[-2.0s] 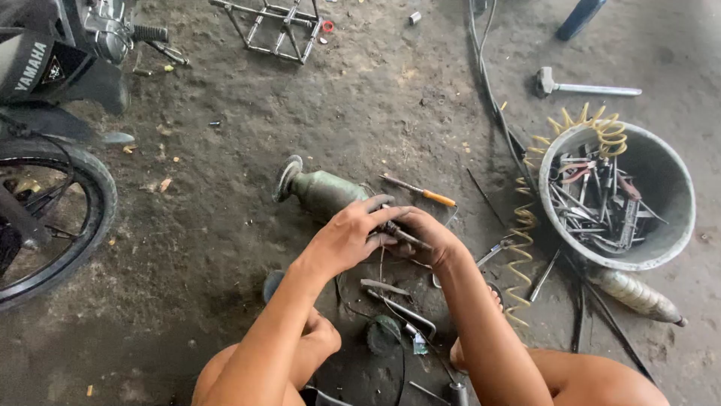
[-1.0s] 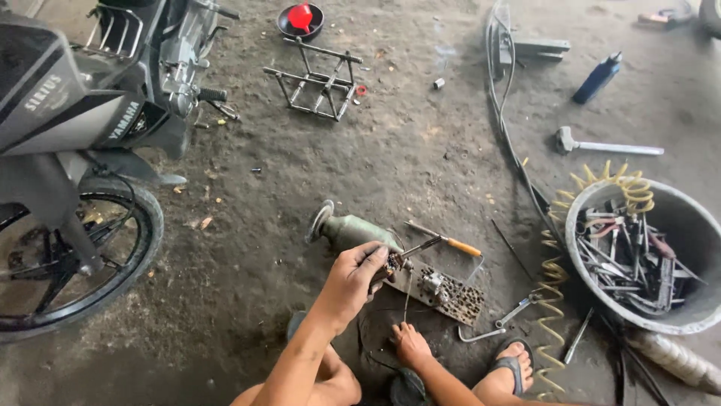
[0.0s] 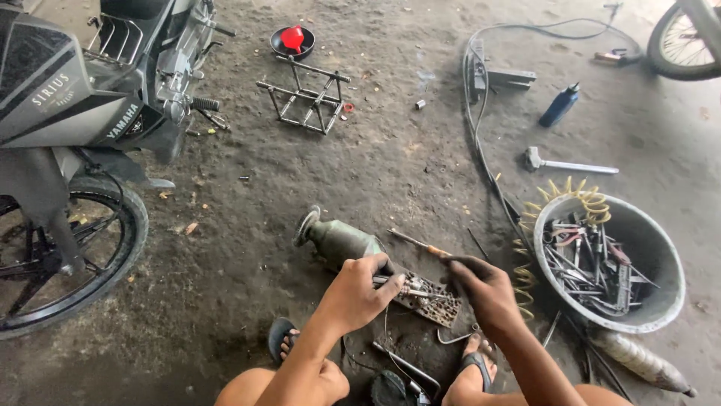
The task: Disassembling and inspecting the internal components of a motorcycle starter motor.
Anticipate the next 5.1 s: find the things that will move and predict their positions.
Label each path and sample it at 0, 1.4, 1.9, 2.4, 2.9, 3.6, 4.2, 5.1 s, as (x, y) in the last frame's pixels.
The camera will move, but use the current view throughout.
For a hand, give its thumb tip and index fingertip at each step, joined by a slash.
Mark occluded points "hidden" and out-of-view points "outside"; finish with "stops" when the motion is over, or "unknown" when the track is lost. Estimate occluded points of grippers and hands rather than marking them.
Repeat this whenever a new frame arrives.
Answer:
starter motor armature: (383, 282) (390, 287) (395, 292) (394, 290) (400, 291) stops
strip of sandpaper: (455, 284) (420, 322) (407, 280) (420, 294) (424, 294) stops
left hand: (397, 277)/(389, 284) (403, 287)/(393, 291) (408, 294)/(398, 286) (398, 305)/(396, 286) (404, 303)/(404, 285) (407, 302)/(406, 284) (412, 301)/(409, 276) (411, 305)/(408, 278)
right hand: (450, 267)/(447, 257) (431, 317)/(414, 298) (418, 319)/(411, 297) (419, 318)/(414, 291) (423, 316)/(418, 291) (426, 312)/(420, 289) (426, 315)/(422, 294) (426, 311)/(421, 286)

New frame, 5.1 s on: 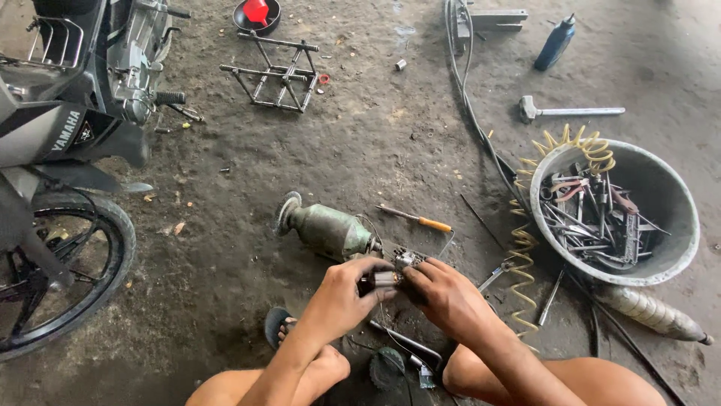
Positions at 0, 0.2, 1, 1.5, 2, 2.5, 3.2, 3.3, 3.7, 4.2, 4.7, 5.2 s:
strip of sandpaper: (403, 285) (377, 258) (388, 256) (389, 254) (392, 257) (394, 260) (406, 304) (407, 304) (406, 283) (402, 271) (393, 259) (392, 255)
left hand: (392, 297)/(388, 268) (389, 275)/(384, 274) (391, 279)/(382, 273) (391, 277)/(380, 276) (383, 300)/(395, 275) (385, 292)/(383, 266) (388, 294)/(385, 266) (389, 294)/(385, 264) (384, 299)/(389, 268) (394, 284)/(385, 263) stops
right hand: (412, 300)/(405, 274) (413, 298)/(403, 270) (416, 295)/(403, 267) (411, 296)/(403, 269) (417, 305)/(408, 289) (412, 298)/(402, 260) (412, 287)/(404, 269) (411, 288)/(404, 269) (419, 300)/(409, 273) stops

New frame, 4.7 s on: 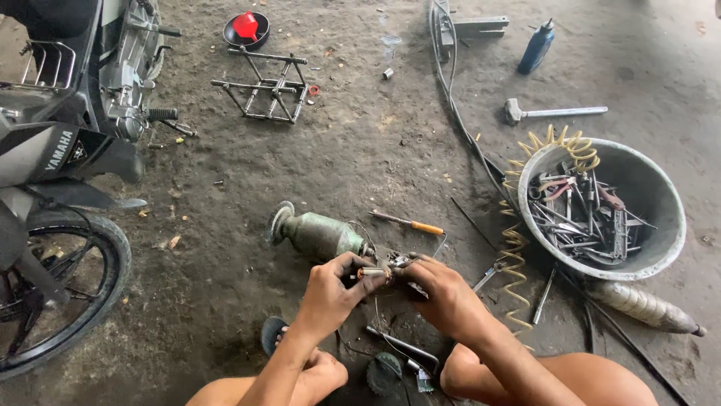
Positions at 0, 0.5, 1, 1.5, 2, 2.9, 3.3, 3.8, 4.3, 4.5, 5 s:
strip of sandpaper: (384, 263) (383, 259) (386, 262) (391, 275) (394, 286) (394, 282) (393, 285) (390, 289) (399, 279) (386, 259) (384, 259)
left hand: (384, 283)/(374, 270) (382, 283)/(373, 272) (382, 286)/(373, 273) (376, 287)/(374, 274) (376, 296)/(375, 276) (367, 285)/(362, 264) (368, 287)/(363, 265) (372, 294)/(371, 267) (379, 290)/(375, 263) (385, 282)/(373, 266) (384, 289)/(374, 270)

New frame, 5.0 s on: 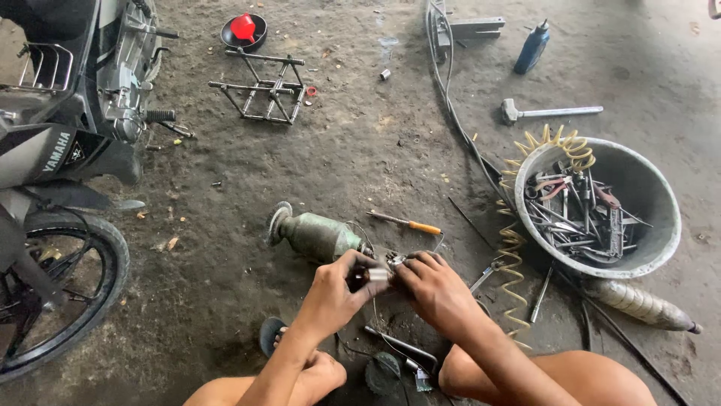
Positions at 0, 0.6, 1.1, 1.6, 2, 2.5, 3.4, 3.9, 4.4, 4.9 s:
starter motor armature: (377, 274) (382, 274) (385, 275) (385, 275) (390, 274) (387, 275) (391, 275) (391, 275) (390, 277) (394, 286)
strip of sandpaper: (383, 258) (387, 256) (392, 259) (386, 256) (408, 279) (404, 276) (409, 278) (403, 264) (407, 275) hidden
left hand: (383, 288)/(373, 269) (388, 286)/(374, 275) (390, 285)/(381, 273) (390, 277)/(381, 275) (394, 290)/(385, 270) (393, 282)/(383, 274) (397, 292)/(383, 271) (397, 290)/(383, 275) (398, 288)/(386, 272) (394, 299)/(389, 282)
right hand: (406, 294)/(396, 268) (408, 290)/(399, 265) (412, 292)/(405, 268) (409, 293)/(403, 264) (415, 291)/(410, 279) (412, 286)/(410, 275) (415, 285)/(413, 275) (416, 286)/(415, 276) (416, 290)/(414, 278) (417, 302)/(415, 294)

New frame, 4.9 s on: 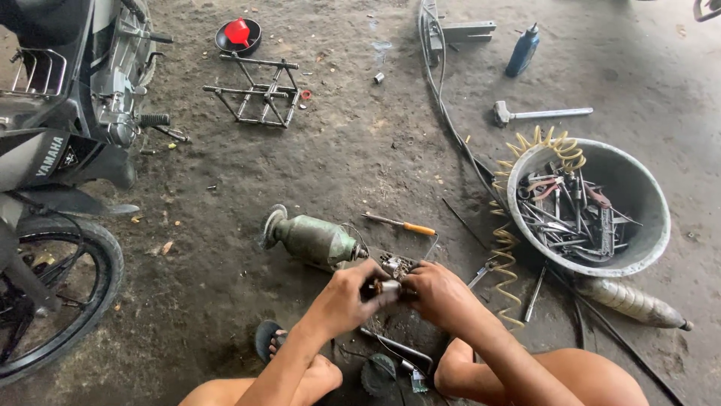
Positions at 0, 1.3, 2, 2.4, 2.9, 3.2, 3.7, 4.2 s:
starter motor armature: (389, 286) (369, 270) (363, 267) (366, 269) stops
strip of sandpaper: hidden (388, 280) (391, 280) (392, 282) (395, 284) (393, 286) (392, 289) (391, 295)
left hand: (389, 300)/(383, 282) (370, 276)/(363, 268) (363, 267)/(362, 265) (362, 264)/(365, 268) (369, 283)/(366, 262) (367, 276)/(365, 263) stops
right hand: (412, 302)/(410, 294) (401, 284)/(387, 260) (401, 289)/(397, 262) (398, 294)/(394, 273) (399, 293)/(400, 275) (398, 289)/(398, 277) (395, 292)/(398, 278) (392, 287)/(399, 281)

